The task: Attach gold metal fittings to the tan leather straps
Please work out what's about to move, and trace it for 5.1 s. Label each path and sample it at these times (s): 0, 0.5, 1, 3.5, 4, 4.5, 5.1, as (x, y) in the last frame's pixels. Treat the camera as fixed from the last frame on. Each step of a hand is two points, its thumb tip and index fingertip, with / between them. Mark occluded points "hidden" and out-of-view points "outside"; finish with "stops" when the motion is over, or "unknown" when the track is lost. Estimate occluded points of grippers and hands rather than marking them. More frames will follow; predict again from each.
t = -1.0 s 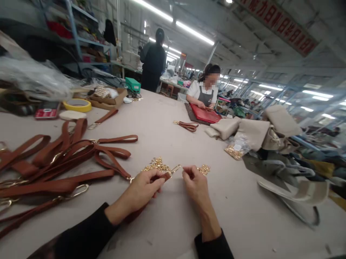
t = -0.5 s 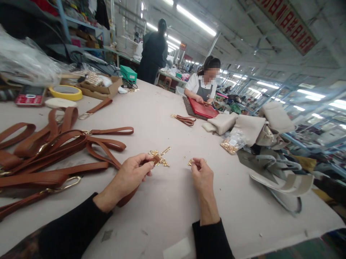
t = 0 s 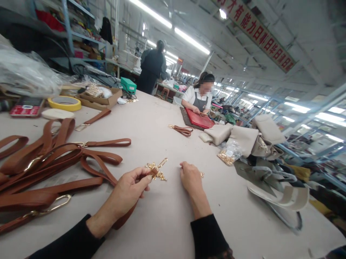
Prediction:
tan leather strap with gold clasp: (135, 198) (141, 185) (133, 198) hidden outside hidden hidden
tan leather strap with gold clasp: (15, 223) (15, 223) (15, 223) (15, 223) hidden hidden (131, 181)
left hand: (153, 176)/(153, 178) (153, 176)/(151, 181) (152, 176)/(154, 177) (89, 210)/(93, 208) unknown
right hand: (184, 171)/(180, 166) (178, 167)/(174, 166) (156, 179)/(154, 181) unknown

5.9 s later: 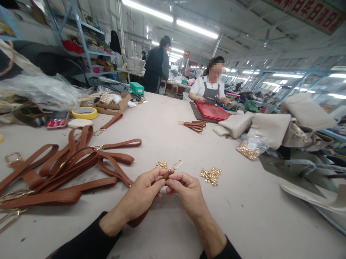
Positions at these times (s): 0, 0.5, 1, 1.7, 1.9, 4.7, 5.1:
tan leather strap with gold clasp: (149, 200) (161, 184) (152, 199) (152, 204) (155, 198) (167, 184) (165, 233)
left hand: (170, 180)/(175, 176) (170, 182)/(176, 176) (169, 178)/(171, 171) (174, 185)/(172, 181) (174, 186)/(170, 186) (175, 185)/(179, 179) (170, 199)/(176, 184)
right hand: (169, 181)/(169, 180) (170, 183)/(175, 182) (187, 173)/(190, 168) (204, 175)/(197, 169) (204, 172)/(197, 168) (170, 185)/(167, 182) (187, 204)/(184, 200)

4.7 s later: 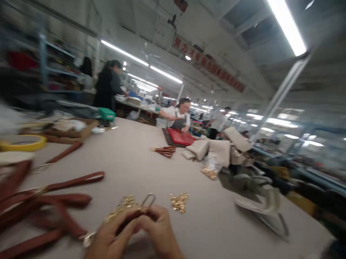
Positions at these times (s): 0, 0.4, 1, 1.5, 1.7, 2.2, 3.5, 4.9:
tan leather strap with gold clasp: (132, 219) outside outside hidden hidden hidden hidden hidden
tan leather strap with gold clasp: (65, 217) (65, 217) (74, 228) (99, 231) (112, 232) (119, 241) outside outside
left hand: (142, 221)/(146, 213) (134, 240)/(142, 219) (79, 234)/(85, 229) unknown
right hand: (136, 221)/(133, 218) (153, 241)/(150, 238) outside outside (180, 253)/(172, 248) (147, 215)/(147, 216) (143, 220)/(142, 226) (175, 201)/(170, 195)

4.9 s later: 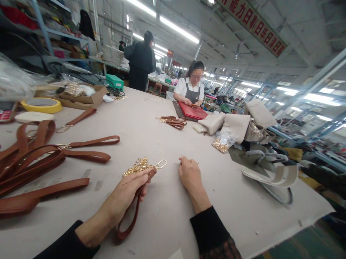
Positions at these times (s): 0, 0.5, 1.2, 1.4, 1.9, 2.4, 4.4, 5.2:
tan leather strap with gold clasp: (135, 205) (135, 206) (131, 206) (133, 206) (140, 196) (136, 202) hidden hidden
tan leather strap with gold clasp: outside outside outside outside outside outside (29, 130) (128, 180)
left hand: (152, 174)/(156, 177) (156, 179)/(154, 180) (151, 177)/(153, 180) (152, 177)/(153, 180) (155, 177)/(156, 181) (154, 177)/(153, 179) (66, 151)/(68, 154) (142, 170)/(143, 153)
right hand: (183, 166)/(179, 161) (178, 163)/(176, 161) (155, 178)/(153, 180) (157, 178)/(153, 181) (152, 176)/(160, 166) (149, 178)/(148, 173) (184, 223)/(178, 211) (133, 184)/(126, 181)

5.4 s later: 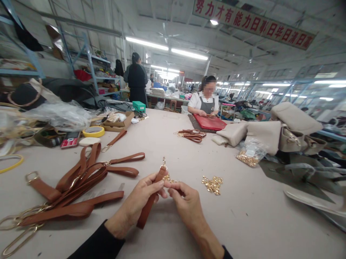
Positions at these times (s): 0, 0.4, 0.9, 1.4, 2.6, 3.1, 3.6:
tan leather strap with gold clasp: (151, 198) (152, 200) (155, 199) (162, 194) hidden hidden (158, 194)
left hand: (166, 182)/(169, 175) (167, 181)/(171, 175) (171, 194)/(178, 184) (167, 195)/(176, 186) unknown
right hand: (170, 189)/(165, 187) (176, 188)/(173, 186) (172, 188)/(171, 188) (174, 189)/(174, 189) (203, 174)/(201, 175) (201, 174)/(198, 171) (176, 192)/(173, 195)

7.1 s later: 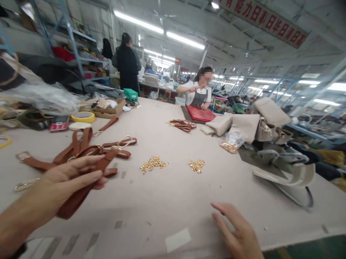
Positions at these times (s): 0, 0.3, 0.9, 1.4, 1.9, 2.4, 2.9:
tan leather strap with gold clasp: (86, 185) (146, 165) (140, 173) (136, 169) (144, 179) (146, 184) (144, 182)
left hand: (106, 166)/(107, 161) (154, 155)/(156, 148) (150, 154)/(151, 151) (145, 152)/(146, 147) (154, 162)/(157, 157) (156, 167)/(162, 161) (156, 167)/(160, 161)
right hand: (217, 219)/(213, 208) (154, 184)/(146, 178) (145, 172)/(140, 166) (141, 173)/(137, 171) (158, 160)/(156, 161) (158, 163)/(156, 164) (158, 164)/(162, 164)

